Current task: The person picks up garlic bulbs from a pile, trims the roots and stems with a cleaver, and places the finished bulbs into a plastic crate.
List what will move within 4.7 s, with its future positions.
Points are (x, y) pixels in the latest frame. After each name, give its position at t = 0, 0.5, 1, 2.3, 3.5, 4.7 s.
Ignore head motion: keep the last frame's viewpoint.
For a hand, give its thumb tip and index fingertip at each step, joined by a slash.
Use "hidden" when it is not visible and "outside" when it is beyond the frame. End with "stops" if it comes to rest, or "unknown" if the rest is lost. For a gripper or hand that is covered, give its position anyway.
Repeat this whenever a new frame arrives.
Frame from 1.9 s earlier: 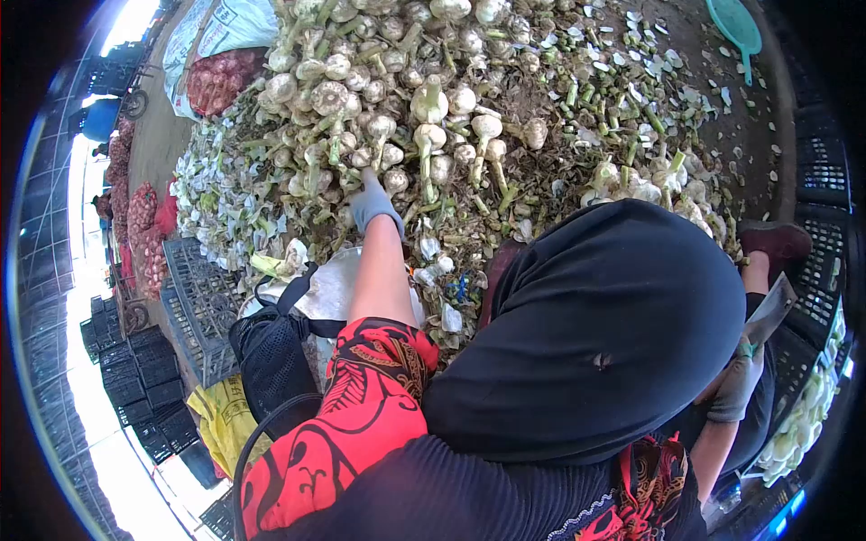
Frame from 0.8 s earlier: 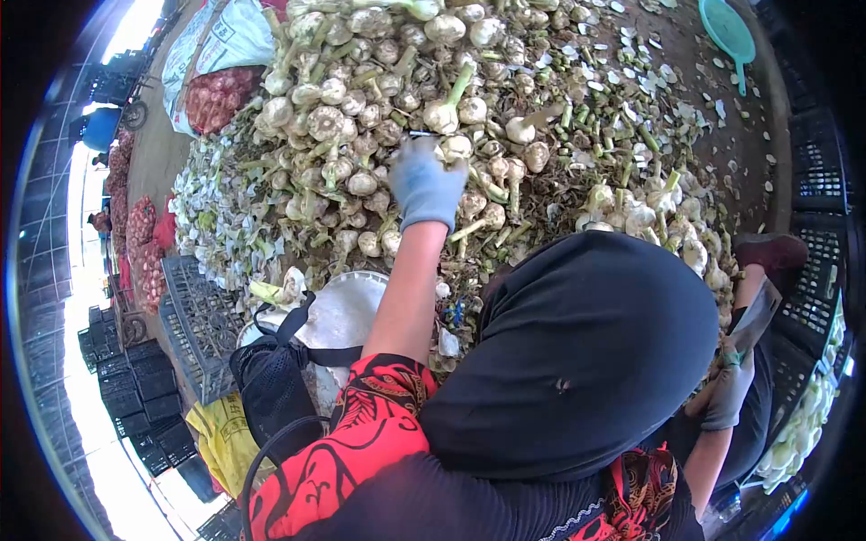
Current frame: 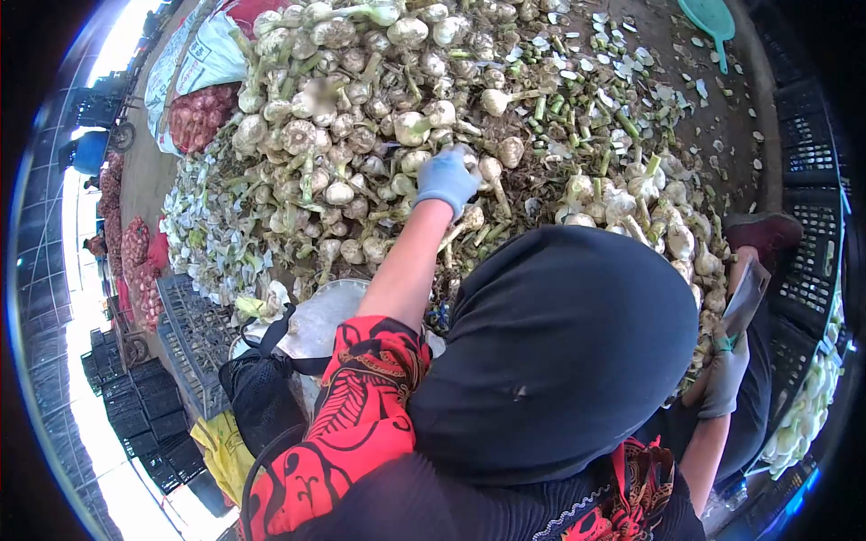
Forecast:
cleaver: (741, 306) (740, 301) (736, 300) (728, 296) (721, 292) (722, 282)
bunch of garlic bulbs with long stems: hidden (386, 160) (369, 169) (406, 171) (435, 175) (394, 184)
left hand: (476, 169)/(462, 147) (363, 145)/(385, 135) (342, 158)/(364, 143) (407, 158)/(399, 156) (444, 191)/(424, 176) (383, 175)/(403, 171)
right hand: (719, 326)/(721, 317) (717, 326)/(719, 319) (717, 320)/(720, 313) (706, 325)/(711, 308) stops

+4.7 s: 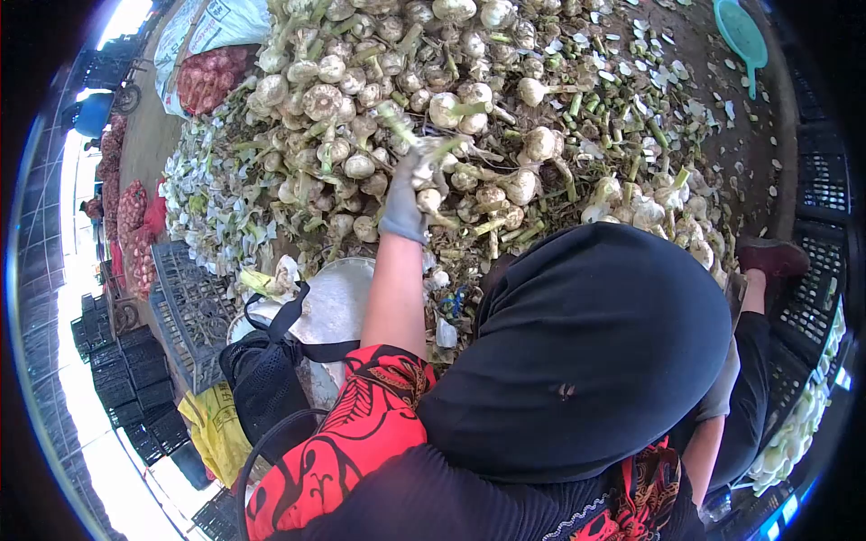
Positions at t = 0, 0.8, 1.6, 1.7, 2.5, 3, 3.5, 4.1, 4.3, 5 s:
cleaver: (733, 300) (730, 308) (737, 310) (740, 314) (755, 323) (755, 319) (758, 315) (761, 324) (760, 325) (745, 318)
bunch of garlic bulbs with long stems: (425, 162) (477, 158) (458, 140) (489, 163) (509, 228) (529, 255) (524, 253) (486, 287) (457, 332) (349, 404)
left hand: (414, 151)/(434, 150) (492, 150)/(466, 132) (426, 125)/(457, 121) (463, 139)/(493, 134) (492, 216)/(523, 207) (498, 221)/(555, 219) (492, 218)/(547, 228) (466, 251)/(491, 270) (437, 302)/(470, 305) (396, 411)/(405, 409)
right hand: (709, 341)/(715, 325) (708, 337)/(715, 322) (715, 338)/(721, 323) (716, 339)/(722, 325) (726, 349)/(735, 333) (723, 350)/(731, 331) (721, 349)/(731, 330) (723, 355)/(737, 329) (723, 356)/(739, 329) (721, 350)/(730, 329)

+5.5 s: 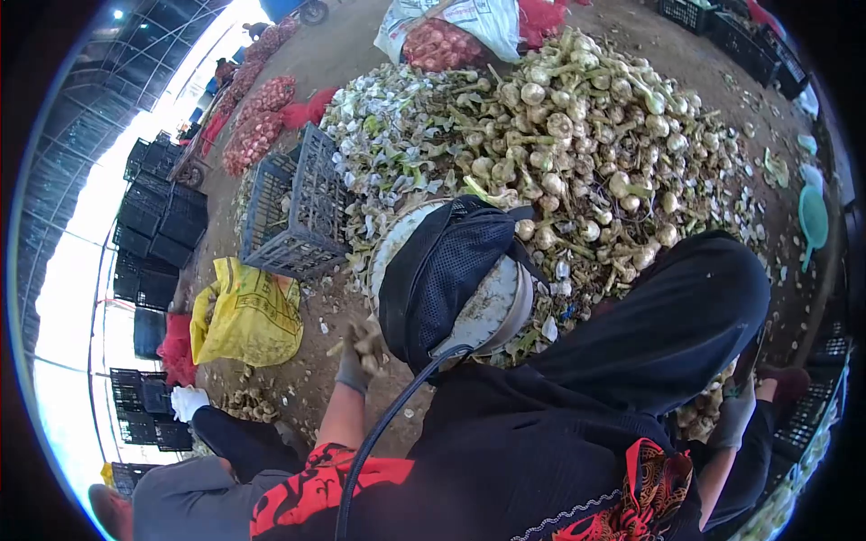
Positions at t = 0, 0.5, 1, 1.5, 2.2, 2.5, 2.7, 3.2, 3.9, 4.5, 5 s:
cleaver: (746, 360) (760, 363) (759, 369) (767, 389) (774, 433) (774, 435) (771, 432) (761, 406) (754, 401) (754, 405) (750, 408)
bunch of garlic bulbs with long stems: (365, 349) (366, 310) (267, 199) hidden hidden hidden hidden hidden hidden hidden hidden
left hand: (354, 328)/(378, 329) (341, 300)/(366, 289) (289, 256)/(304, 253) (433, 340)/(443, 350) (589, 301)/(588, 323) (603, 245)/(589, 241) (550, 219)/(532, 218) (501, 176)/(491, 196) (553, 194)/(546, 194) (596, 183)/(578, 180) (593, 173)/(568, 182)
right hand: (733, 377)/(739, 364) (740, 380)/(741, 375) (736, 387)/(740, 379) (743, 399)/(745, 393) (755, 433)/(752, 435) (754, 438)/(751, 433) (753, 436)/(749, 430) (745, 412)/(740, 414) (738, 408)/(734, 412) (735, 414)/(732, 417) (730, 417)/(729, 418)

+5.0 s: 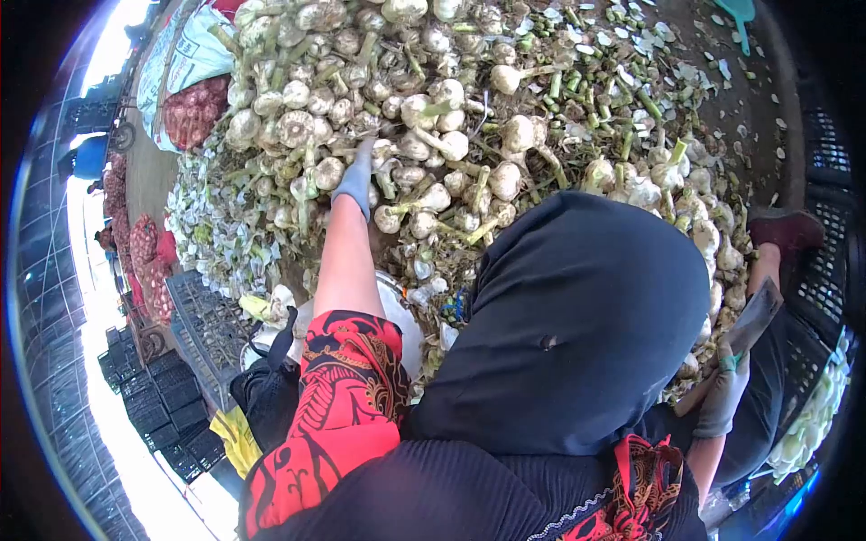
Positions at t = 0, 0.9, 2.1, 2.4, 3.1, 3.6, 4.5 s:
handful of small garlic bulbs: hidden hidden (396, 152) (397, 118) (400, 151) (398, 152) (399, 166)
large garlic bulb with thick green stem: (418, 111) (448, 130) stops
left hand: (373, 135)/(368, 153) (438, 133)/(428, 142) (380, 147)/(398, 140) (425, 124)/(415, 122) (376, 142)/(403, 131) (410, 155)/(378, 134) (398, 144)/(401, 146)

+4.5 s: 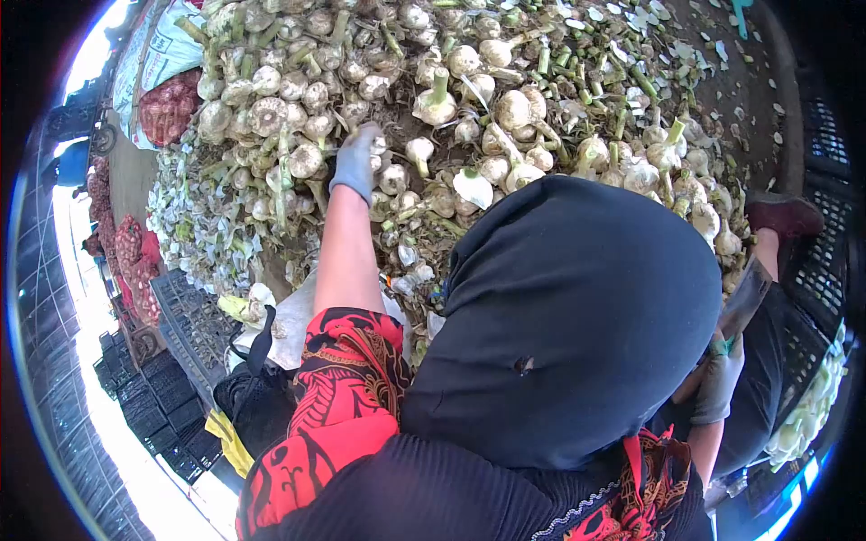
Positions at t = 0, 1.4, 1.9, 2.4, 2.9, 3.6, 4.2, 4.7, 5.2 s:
handful of small garlic bulbs: (377, 149) (424, 72) (407, 95) (390, 120) (407, 131) (382, 80) (371, 94) (364, 106) (383, 118)
left hand: (376, 126)/(379, 128) (444, 79)/(427, 65) (455, 84)/(446, 51) (380, 93)/(399, 90) (396, 102)/(421, 97) (399, 87)/(383, 79) (402, 33)/(369, 25) (387, 98)/(366, 103) (398, 121)/(377, 110)

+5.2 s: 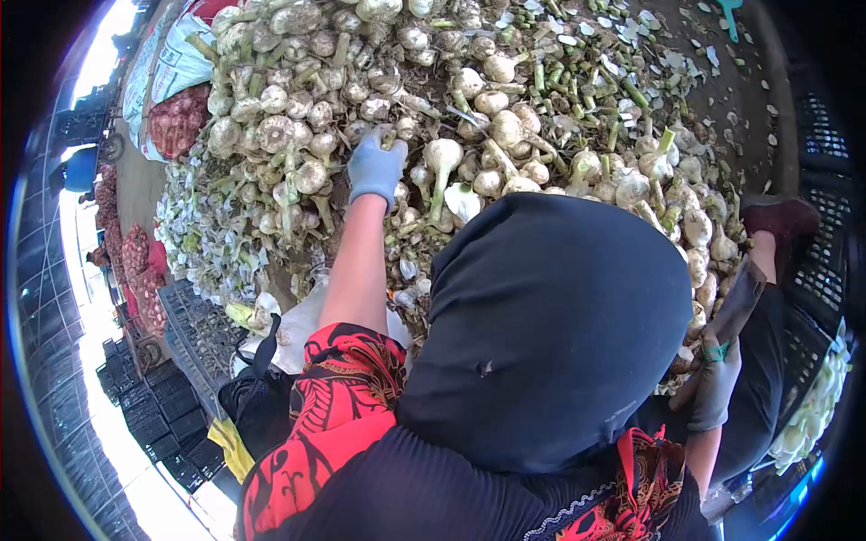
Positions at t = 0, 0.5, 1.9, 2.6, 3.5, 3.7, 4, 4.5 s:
cleaver: (733, 306) (734, 304) (739, 317) (741, 304) (743, 331) (754, 329) (765, 357) (779, 411)
handful of small garlic bulbs: (384, 137) (367, 154) (417, 285) hidden hidden hidden hidden hidden
left hand: (399, 139)/(379, 128) (378, 164)/(353, 162) (433, 290)/(422, 275) (379, 417)/(383, 413) (229, 418)/(234, 402) (334, 403)/(344, 398) (367, 403)/(379, 404) (507, 348)/(509, 351)
right hand: (709, 332)/(710, 325) (708, 333)/(708, 324) (711, 343)/(713, 331) (707, 339)/(712, 318) (705, 359)/(721, 324) (716, 358)/(728, 334) (727, 375)/(731, 357) (752, 417)/(753, 403)

